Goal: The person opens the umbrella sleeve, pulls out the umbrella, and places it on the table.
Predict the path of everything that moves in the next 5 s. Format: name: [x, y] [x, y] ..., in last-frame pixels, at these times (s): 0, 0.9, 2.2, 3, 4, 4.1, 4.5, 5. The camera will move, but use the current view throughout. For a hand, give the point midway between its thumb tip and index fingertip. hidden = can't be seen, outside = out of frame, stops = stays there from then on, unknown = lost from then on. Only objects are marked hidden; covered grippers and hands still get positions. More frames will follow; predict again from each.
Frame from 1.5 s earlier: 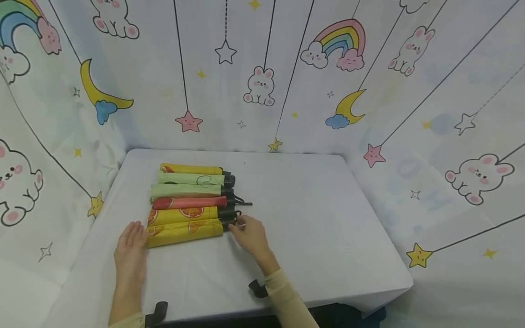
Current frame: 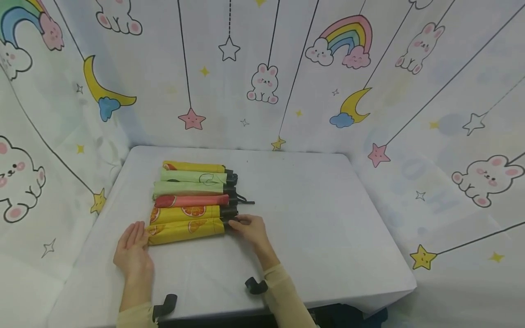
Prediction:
black and yellow folded umbrella: [229, 225] [229, 226] [234, 225] [238, 226] [241, 227] [242, 227] stops
right hand: [233, 221] [234, 223] [244, 223] [252, 224] [260, 225] [261, 224] [264, 225] [268, 225]

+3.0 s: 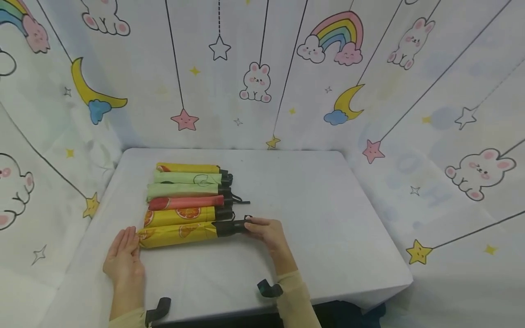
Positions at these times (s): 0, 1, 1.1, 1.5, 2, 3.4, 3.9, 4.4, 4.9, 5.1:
black and yellow folded umbrella: [232, 227] [236, 227] [236, 227] [238, 227] [240, 228] [246, 230] [249, 230] [251, 231] stops
right hand: [247, 224] [255, 224] [256, 224] [259, 225] [263, 224] [274, 226] [279, 226] [282, 227] [287, 227] [289, 227]

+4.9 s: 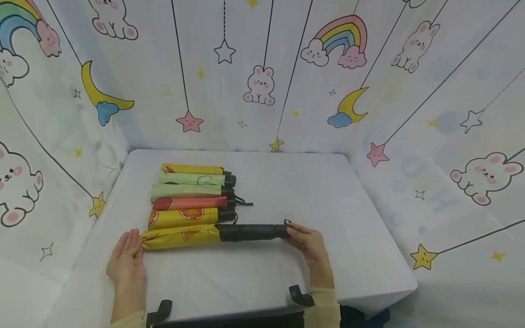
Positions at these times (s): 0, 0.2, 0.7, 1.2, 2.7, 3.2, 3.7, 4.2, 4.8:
black and yellow folded umbrella: [254, 232] [255, 232] [258, 231] [261, 231] [267, 236] stops
right hand: [289, 229] [291, 229] [297, 229] [303, 229] [308, 233] [306, 234] [307, 233] [308, 232] [315, 219]

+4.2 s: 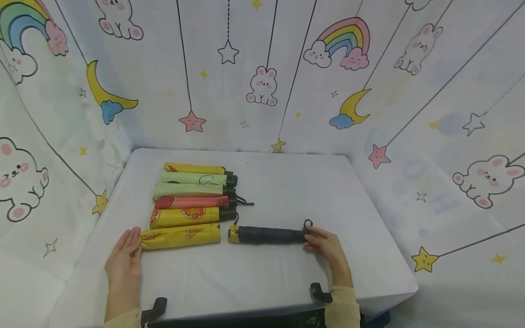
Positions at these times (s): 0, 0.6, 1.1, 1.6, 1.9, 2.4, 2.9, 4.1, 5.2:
left hand: [131, 232] [132, 227] [130, 220] [133, 213] [136, 211] [142, 210] [146, 212] stops
right hand: [309, 233] [316, 220] [297, 212] [270, 209] [257, 208] [250, 206] [240, 208] [235, 213] [231, 213]

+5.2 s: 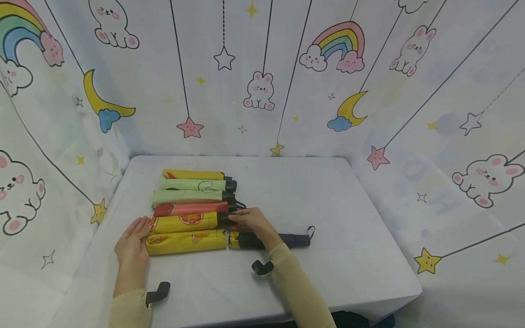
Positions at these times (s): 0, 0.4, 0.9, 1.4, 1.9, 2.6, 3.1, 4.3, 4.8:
black and yellow folded umbrella: [226, 220] [226, 219] [226, 220] [227, 219] [227, 219] [228, 217] [230, 216] [233, 216] [236, 216]
right hand: [230, 218] [230, 217] [231, 218] [233, 217] [234, 216] [239, 214] [243, 213] [250, 213] [253, 213]

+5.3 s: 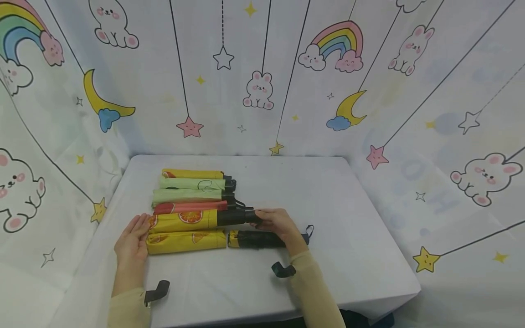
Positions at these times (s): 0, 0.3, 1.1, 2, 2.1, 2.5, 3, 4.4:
black and yellow folded umbrella: [237, 216] [238, 216] [240, 215] [242, 215] [242, 216] [245, 215] [248, 216] [252, 215]
right hand: [256, 213] [258, 212] [263, 212] [270, 213] [271, 213] [274, 213] [278, 213] [288, 213]

